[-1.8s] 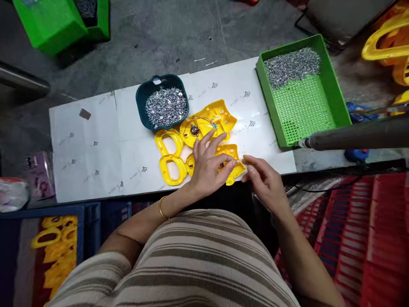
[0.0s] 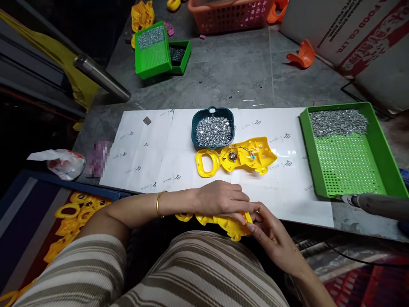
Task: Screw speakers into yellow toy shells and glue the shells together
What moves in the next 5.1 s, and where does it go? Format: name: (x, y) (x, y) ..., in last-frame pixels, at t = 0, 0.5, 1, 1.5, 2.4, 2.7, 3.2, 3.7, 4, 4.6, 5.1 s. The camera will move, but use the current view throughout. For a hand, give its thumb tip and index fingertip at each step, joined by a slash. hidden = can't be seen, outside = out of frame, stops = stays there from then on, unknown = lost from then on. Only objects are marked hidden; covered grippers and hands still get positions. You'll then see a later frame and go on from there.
yellow toy shell with ring handle: (214, 218) (221, 204) (223, 200) stops
yellow toy shell with ring handle: (238, 157) (238, 157) (237, 156) (238, 157) (244, 157) (243, 157) (246, 160) (244, 161) (244, 161) (240, 161) (237, 195)
left hand: (247, 221)/(255, 209) (253, 204)/(259, 188) (227, 177)/(225, 168) (231, 138)/(233, 135) (241, 146)/(244, 143) (268, 148)/(267, 150) (270, 151)/(268, 154) (272, 154)/(267, 158) (272, 155)/(266, 159) (273, 154)/(270, 157) (262, 204)/(246, 193)
right hand: (248, 221)/(242, 209) (265, 178)/(265, 171) (235, 143)/(232, 142) (251, 143)/(250, 142) (274, 143)/(272, 146) (276, 147)/(273, 145) (297, 148)/(286, 143) (284, 154)/(271, 149) (282, 156)/(271, 150) (279, 152)/(269, 149) (265, 198)/(254, 174)

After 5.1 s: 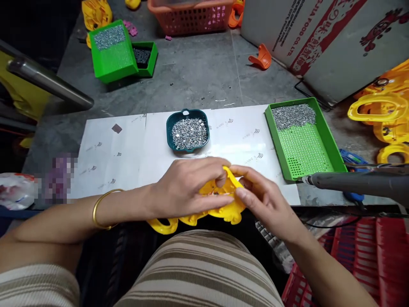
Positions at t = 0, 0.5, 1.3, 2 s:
yellow toy shell with ring handle: (195, 216) (195, 216) (203, 204) (304, 255)
yellow toy shell with ring handle: (214, 190) (186, 244) (203, 194) (292, 263)
left hand: (233, 195)/(220, 188) (215, 229)/(217, 216) (192, 210)/(192, 198) (274, 286)/(272, 246)
right hand: (235, 189)/(226, 169) (214, 230)/(208, 210) (239, 182)/(233, 175) (259, 275)/(248, 252)

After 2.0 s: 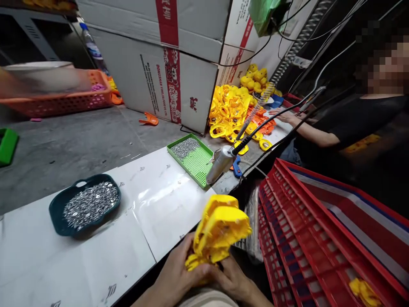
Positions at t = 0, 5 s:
right hand: (207, 268)/(199, 259) outside

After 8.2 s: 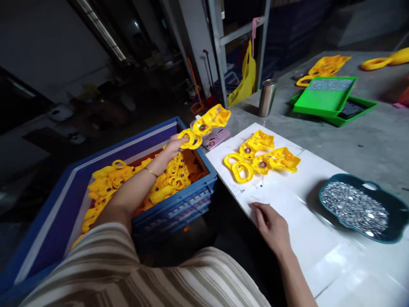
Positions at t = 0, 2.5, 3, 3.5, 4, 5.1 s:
yellow toy shell with ring handle: hidden hidden (160, 134) (316, 205) outside outside
yellow toy shell with ring handle: hidden hidden (138, 142) (218, 170) (309, 275) outside

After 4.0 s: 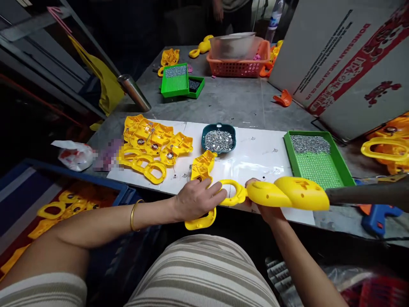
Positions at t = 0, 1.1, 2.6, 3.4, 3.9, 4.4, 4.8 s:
yellow toy shell with ring handle: (272, 194) (269, 185) stops
yellow toy shell with ring handle: (201, 183) (239, 174) stops
small round speaker: hidden hidden (274, 197) (269, 192) (263, 187) stops
left hand: (218, 190)/(221, 189) (245, 197)/(245, 199) (280, 193)/(269, 194) (267, 189)/(266, 188) (259, 189)/(261, 175) (258, 188)/(258, 177) (258, 188)/(258, 178)
right hand: (250, 187)/(245, 185) (272, 188)/(278, 197) (278, 201)/(272, 195) (270, 198)/(270, 194) (265, 190)/(265, 187) stops

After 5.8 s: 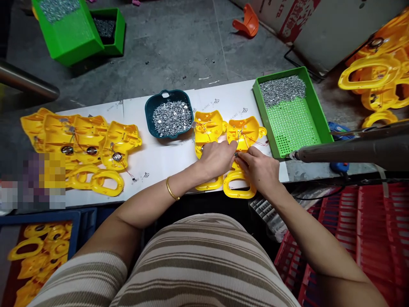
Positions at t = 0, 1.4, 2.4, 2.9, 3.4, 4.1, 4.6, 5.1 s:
yellow toy shell with ring handle: (241, 153) (241, 153) (237, 157) (236, 156) (235, 156) (239, 151) (240, 142) (240, 142)
yellow toy shell with ring handle: (207, 147) (207, 147) (207, 147) (207, 147) (207, 147) (208, 145) (213, 152) (215, 152)
left hand: (233, 155)/(231, 148) (242, 173)/(243, 169) (236, 175)/(233, 172) (231, 186)/(231, 173) (230, 180)/(229, 177) (224, 177)/(224, 172) (204, 169)/(205, 162) (206, 151)/(205, 153)
right hand: (237, 157)/(239, 156) (248, 157)/(245, 154) (244, 170)/(245, 169) (238, 169)/(238, 168) (236, 171)/(235, 169) (247, 175)/(242, 163) (212, 158)/(212, 155) (222, 154)/(220, 150)

